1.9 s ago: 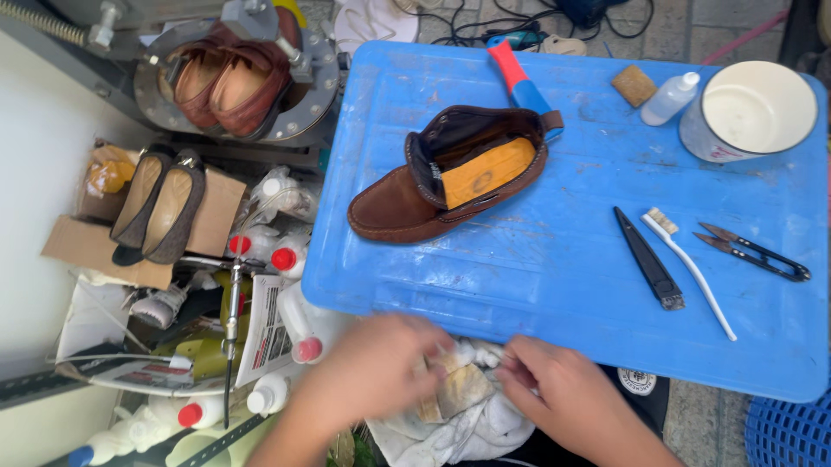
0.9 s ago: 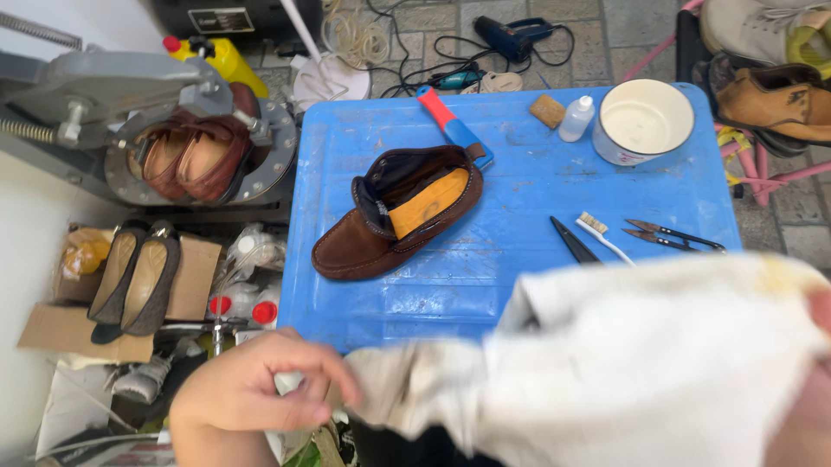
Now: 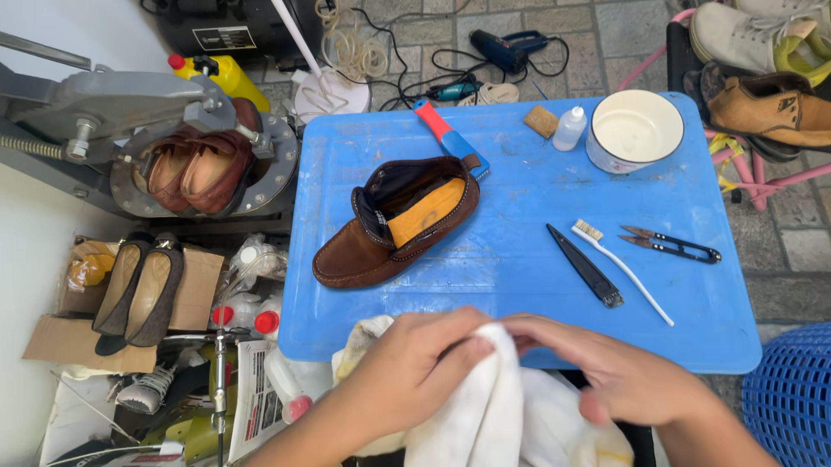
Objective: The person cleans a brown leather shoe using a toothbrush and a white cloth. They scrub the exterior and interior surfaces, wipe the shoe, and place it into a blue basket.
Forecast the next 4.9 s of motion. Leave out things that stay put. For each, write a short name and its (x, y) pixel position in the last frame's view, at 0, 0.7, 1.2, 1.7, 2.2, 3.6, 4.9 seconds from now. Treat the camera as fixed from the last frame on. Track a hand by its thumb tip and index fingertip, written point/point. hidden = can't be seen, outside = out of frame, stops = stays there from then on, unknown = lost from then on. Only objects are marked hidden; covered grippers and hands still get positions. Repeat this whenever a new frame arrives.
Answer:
brown leather shoe: (397, 224) (406, 223) (424, 247) (434, 246) (439, 250) (433, 250) (410, 235)
stained white cloth: (493, 409) (563, 332) (493, 374) (498, 383) (496, 391) (488, 402) (480, 375)
left hand: (480, 343)/(485, 332) (382, 238)/(362, 198) (427, 286)/(407, 268) (434, 315)/(426, 302) (440, 325)/(432, 318) (434, 309)/(427, 309) (372, 237)/(380, 237)
right hand: (590, 433)/(503, 352) (668, 280)/(662, 220) (470, 313)/(471, 259) (469, 321)/(457, 292) (472, 302)/(493, 266) (497, 357)/(476, 332) (507, 240)/(510, 181)

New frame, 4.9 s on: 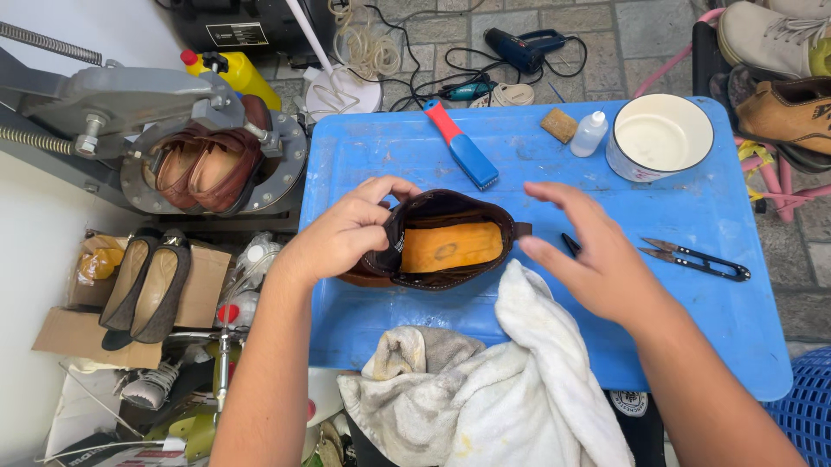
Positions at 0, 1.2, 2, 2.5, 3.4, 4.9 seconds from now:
brown leather shoe: (422, 243) (448, 263) (419, 216) (429, 231) (426, 225) (429, 220)
white toothbrush: (641, 280) (641, 280) (641, 280) (641, 280) (641, 280) (673, 133)
left hand: (383, 243)/(391, 243) (451, 195)/(431, 188) (398, 270)/(387, 198) (431, 226)/(449, 181) (445, 186)/(441, 183) (445, 175)/(437, 169)
right hand: (522, 250)/(526, 189) (461, 222)/(461, 207) (472, 216)/(471, 205) (474, 218)/(470, 204) (477, 206)/(475, 189) (701, 133)/(701, 131)

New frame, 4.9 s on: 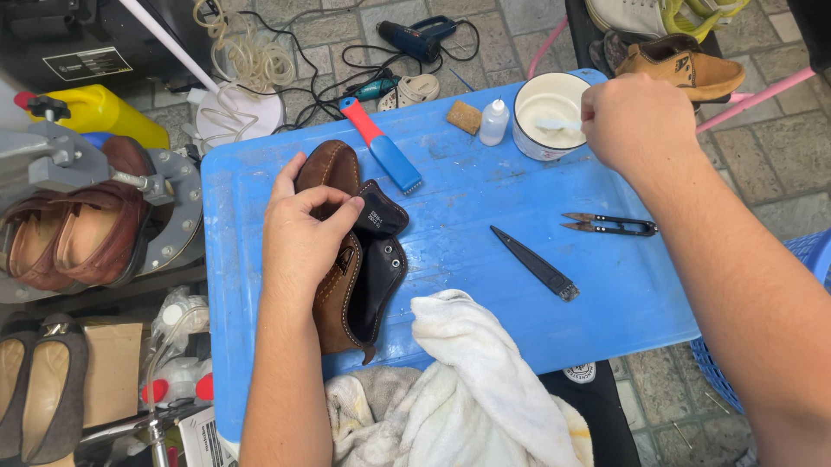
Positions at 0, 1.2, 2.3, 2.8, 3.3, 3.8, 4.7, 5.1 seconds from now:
brown leather shoe: (351, 253) (351, 261) (347, 261) (341, 260) (336, 263) (337, 261) (346, 264) (345, 272)
white toothbrush: (574, 126) (425, 261) (404, 269) (377, 243) (365, 248) (367, 299) (355, 317) (354, 332)
left hand: (358, 203)/(349, 197) (370, 207)/(365, 203) (368, 213)/(361, 204) (356, 208)/(351, 198) (356, 210)/(349, 199) (352, 207)/(346, 198) (374, 221)/(368, 213) (375, 225)/(369, 217)
right hand: (597, 124)/(596, 121) (442, 267)/(442, 257) (415, 279)/(415, 274) (392, 261)/(398, 258) (401, 279)/(386, 255) (402, 298)/(386, 294) (396, 312)/(373, 308) (385, 337)/(371, 331)

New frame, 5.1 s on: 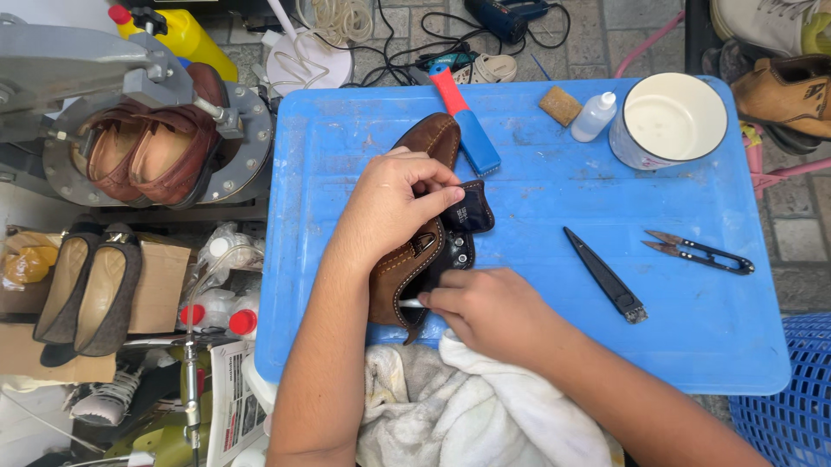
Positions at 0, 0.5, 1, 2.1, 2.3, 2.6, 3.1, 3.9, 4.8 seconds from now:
white toothbrush: (415, 304) (447, 304) (483, 252) (448, 301) (467, 259) (451, 318) (445, 265) (454, 296) (505, 251)
right hand: (447, 315)/(431, 306) (475, 318)/(465, 307) (499, 282)/(496, 272) (462, 317)/(452, 306) (483, 286)/(479, 278) (463, 336)/(450, 326) (463, 296)/(439, 273) (481, 313)/(466, 299) (511, 280)/(501, 269)

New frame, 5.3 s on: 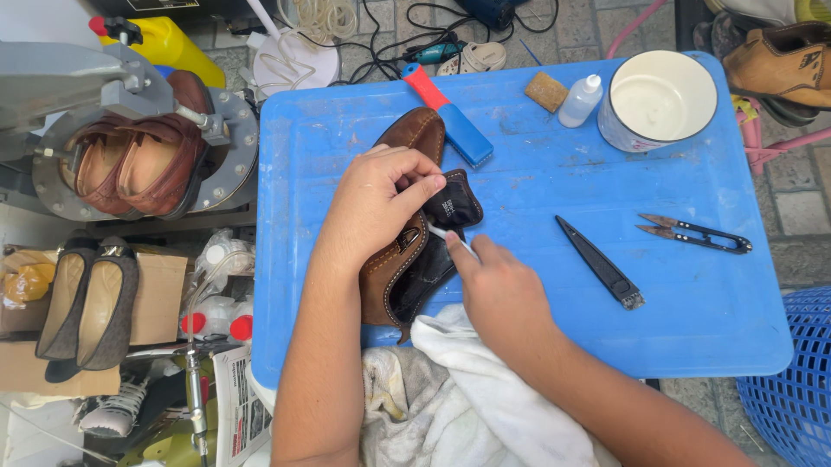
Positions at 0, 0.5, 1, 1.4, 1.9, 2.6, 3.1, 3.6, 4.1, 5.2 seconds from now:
stained white cloth: (474, 402) (474, 402) (474, 402) (474, 402) (474, 424) (505, 345) (557, 353) (468, 394) (461, 399) (487, 398)
white toothbrush: (444, 235) (440, 249) (435, 300) (553, 233) (543, 258) stops
left hand: (443, 184)/(435, 179) (440, 185)/(433, 180) (439, 183)/(433, 178) (418, 170)/(417, 167) (402, 160)/(406, 160) (438, 181)/(435, 178) (438, 180)/(435, 178) (443, 187)/(438, 184) (454, 195)/(443, 191) (447, 188)/(441, 191)
right hand: (471, 276)/(454, 238) (461, 289)/(457, 263) (442, 316)/(431, 293) (563, 270)/(552, 238) (493, 389)/(497, 343) (620, 232)/(603, 217) (704, 272)/(686, 222) (416, 305)/(424, 276) (441, 305)/(435, 298) (477, 322)/(452, 255)

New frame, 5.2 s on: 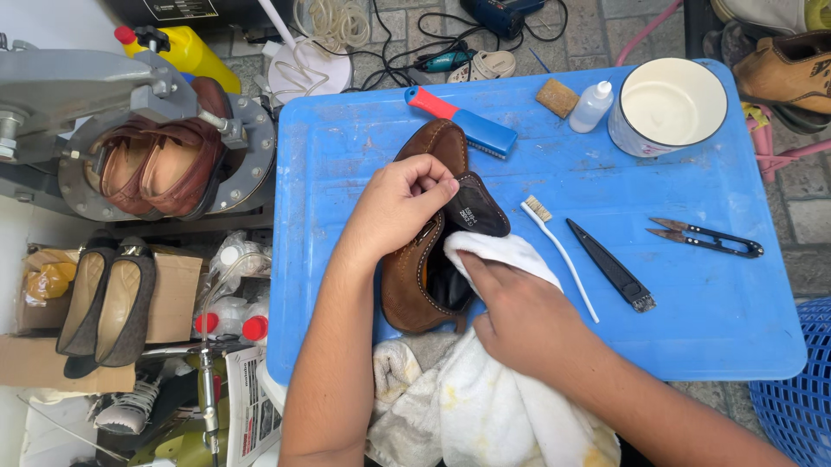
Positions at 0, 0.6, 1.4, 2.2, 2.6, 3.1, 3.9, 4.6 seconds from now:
brown leather shoe: (431, 231) (439, 236) (415, 236) (407, 238) (432, 247) (434, 258) stops
stained white cloth: (500, 383) (495, 400) (480, 379) (497, 398) stops
white toothbrush: (562, 254) (562, 254) (562, 254) (562, 254) (556, 249) (689, 113) (477, 217) (414, 209)
left hand: (457, 186)/(450, 189) (467, 183)/(456, 185) (423, 172)/(426, 184) (421, 191)/(424, 189) (423, 181)/(413, 193) (432, 189)/(429, 203) (415, 169)/(434, 167) (401, 159)/(432, 166)
right hand: (488, 315)/(462, 251) (469, 349)/(448, 322) (482, 294)/(484, 269) (504, 348)/(519, 337) (563, 261)/(581, 256) (709, 124)/(714, 119) (516, 223)/(512, 208) (460, 209)/(454, 197)

